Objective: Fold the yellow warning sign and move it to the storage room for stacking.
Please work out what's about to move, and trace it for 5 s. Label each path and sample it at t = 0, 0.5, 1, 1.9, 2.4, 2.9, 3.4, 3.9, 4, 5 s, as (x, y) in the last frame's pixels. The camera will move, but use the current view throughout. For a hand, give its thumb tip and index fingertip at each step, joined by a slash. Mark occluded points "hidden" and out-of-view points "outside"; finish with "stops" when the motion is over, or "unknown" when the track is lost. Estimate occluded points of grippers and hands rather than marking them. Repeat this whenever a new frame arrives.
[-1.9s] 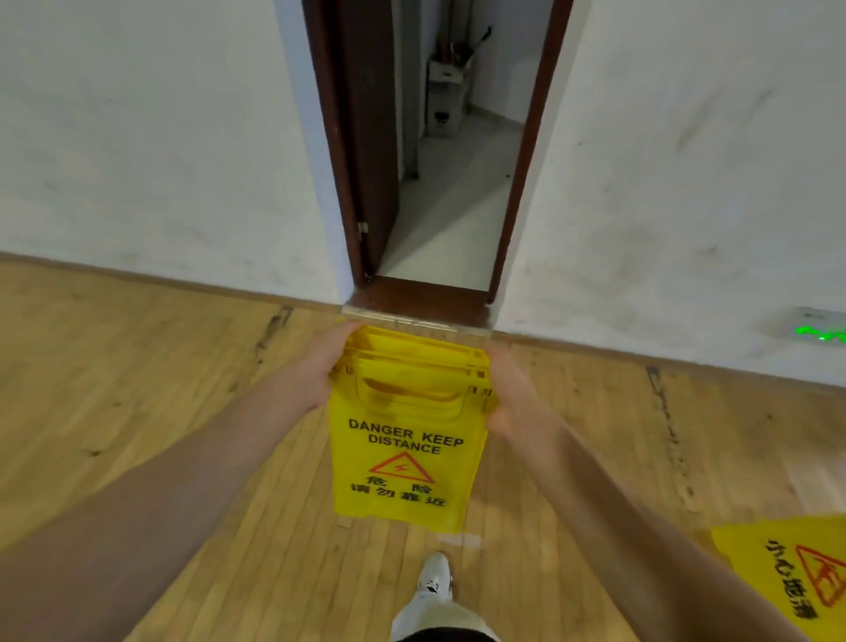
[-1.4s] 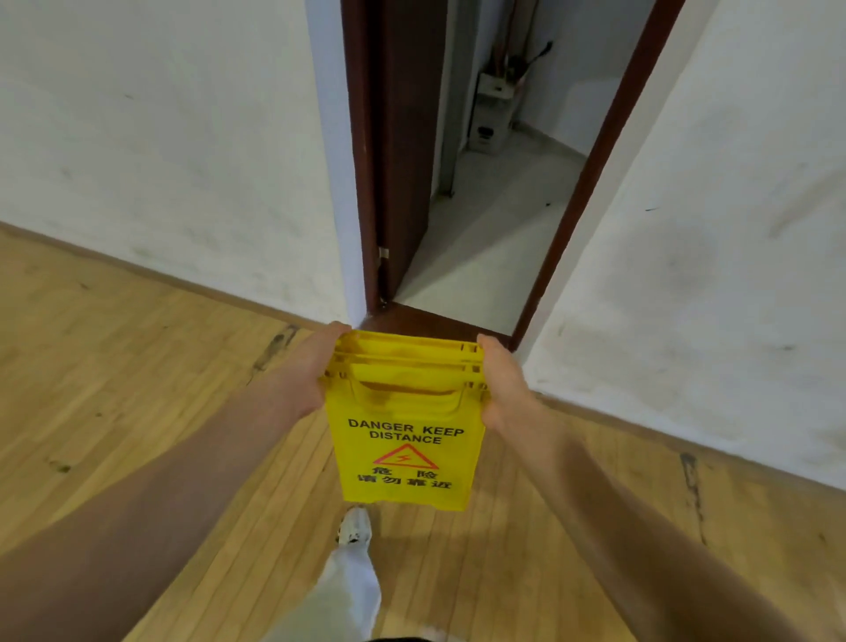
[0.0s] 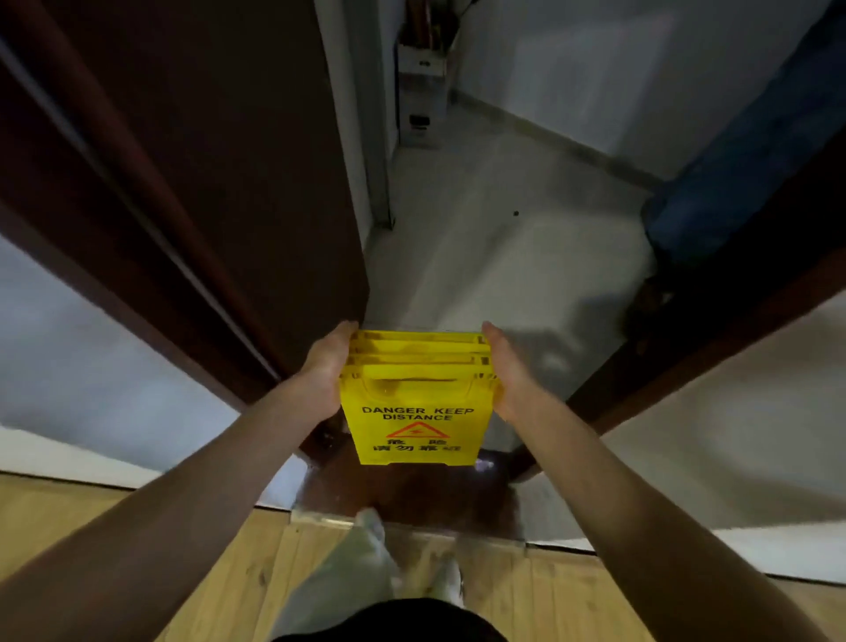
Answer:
bunch of folded yellow "Danger Keep Distance" signs: (418, 400) (420, 248) (479, 185) (618, 151) (684, 187) (714, 237) (674, 282) (649, 328) (651, 340) (669, 338)
left hand: (358, 320)/(369, 333) (383, 191)/(391, 197) (458, 131)/(459, 142) (623, 109)/(608, 133) (735, 158)/(713, 176) (762, 226)/(744, 244) (706, 284)/(702, 295) (688, 341)/(680, 347) (691, 353)/(683, 359) (728, 369)/(729, 350)
right hand: (477, 317)/(468, 341) (482, 201)/(462, 215) (544, 152)/(531, 175) (684, 139)/(658, 181) (723, 183)/(696, 223) (719, 241)/(697, 274) (665, 285)/(647, 294) (630, 329)/(628, 336) (630, 340)/(629, 346) (652, 358)/(630, 371)

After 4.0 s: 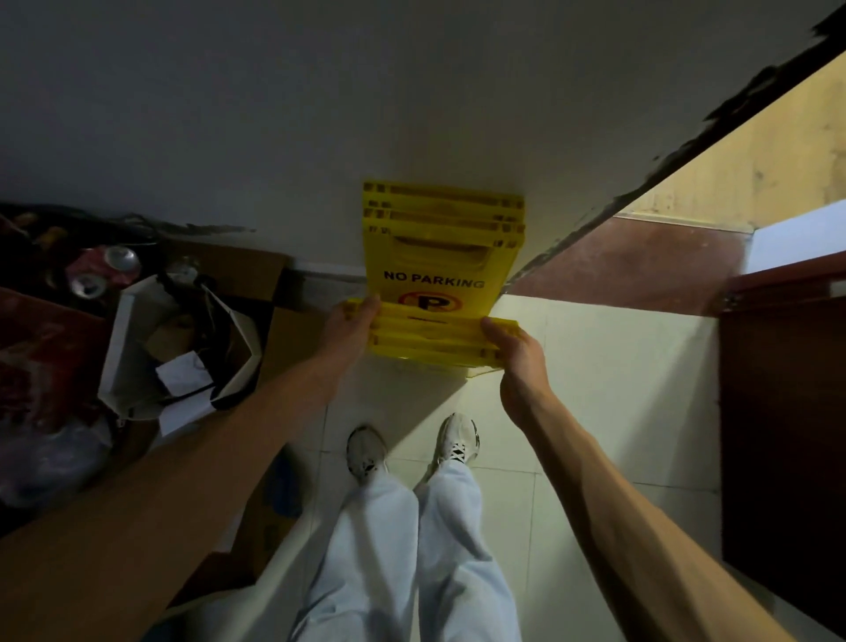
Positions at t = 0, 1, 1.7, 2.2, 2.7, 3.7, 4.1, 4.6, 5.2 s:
bunch of folded yellow "Danger Keep Distance" signs: (428, 335) (437, 300) (423, 316) (423, 316) (423, 316) hidden hidden hidden hidden
left hand: (373, 295)/(366, 305) (360, 215)/(359, 234) outside unknown
right hand: (481, 325)/(477, 320) (509, 236)/(513, 249) outside unknown

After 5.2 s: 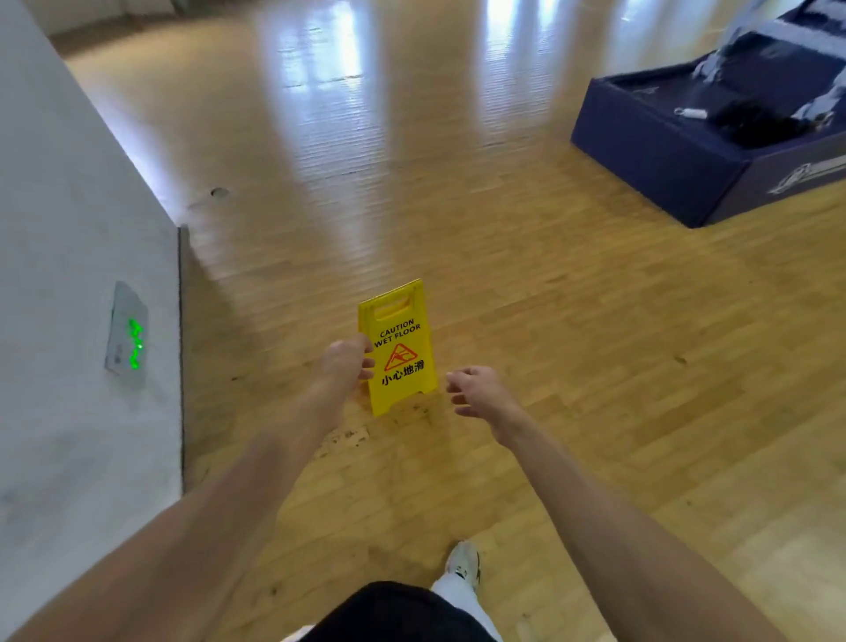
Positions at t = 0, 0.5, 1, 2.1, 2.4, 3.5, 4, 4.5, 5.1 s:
yellow "Caution Wet Floor" sign: (398, 347) (398, 347) (398, 347) (381, 335) (354, 331) outside outside outside hidden
left hand: (370, 345)/(374, 350) (368, 274)/(374, 283) (352, 259)/(359, 268) (348, 284)/(350, 285) (331, 285)/(333, 289) outside unknown
right hand: (448, 376)/(444, 383) (431, 284)/(431, 292) (411, 256)/(412, 265) (389, 267)/(399, 280) (359, 257)/(377, 269) outside outside unknown

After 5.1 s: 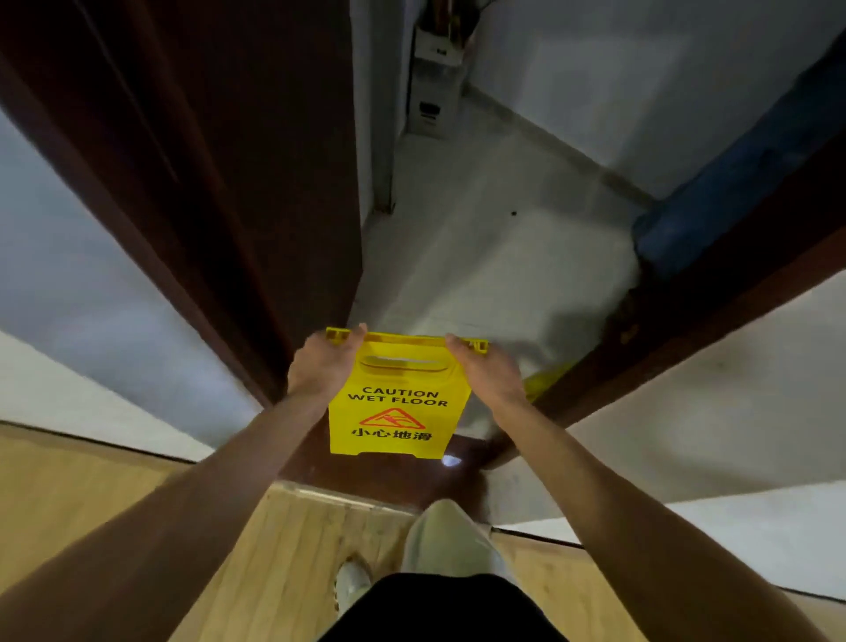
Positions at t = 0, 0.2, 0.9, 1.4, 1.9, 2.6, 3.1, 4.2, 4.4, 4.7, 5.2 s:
yellow "Caution Wet Floor" sign: (398, 396) (413, 325) (485, 162) (513, 115) (594, 126) (728, 204) (711, 249) (634, 337) (632, 339) (633, 340) (664, 309)
left hand: (364, 315)/(344, 339) (391, 250)/(368, 274) (476, 111)/(459, 131) (517, 76)/(501, 95) (624, 86)/(602, 108) (774, 179)/(755, 194) (752, 253)/(751, 269) (669, 356)/(668, 366) (671, 358)/(664, 367) (672, 357)/(666, 368) (715, 337)/(707, 349)
right hand: (447, 327)/(460, 349) (470, 270)/(478, 296) (525, 136)/(527, 163) (554, 88)/(548, 119) (642, 122)/(635, 155) (764, 215)/(740, 246) (714, 253)/(691, 267) (612, 340)/(608, 333) (607, 344)/(599, 342) (607, 346)/(599, 348) (644, 318)/(637, 319)

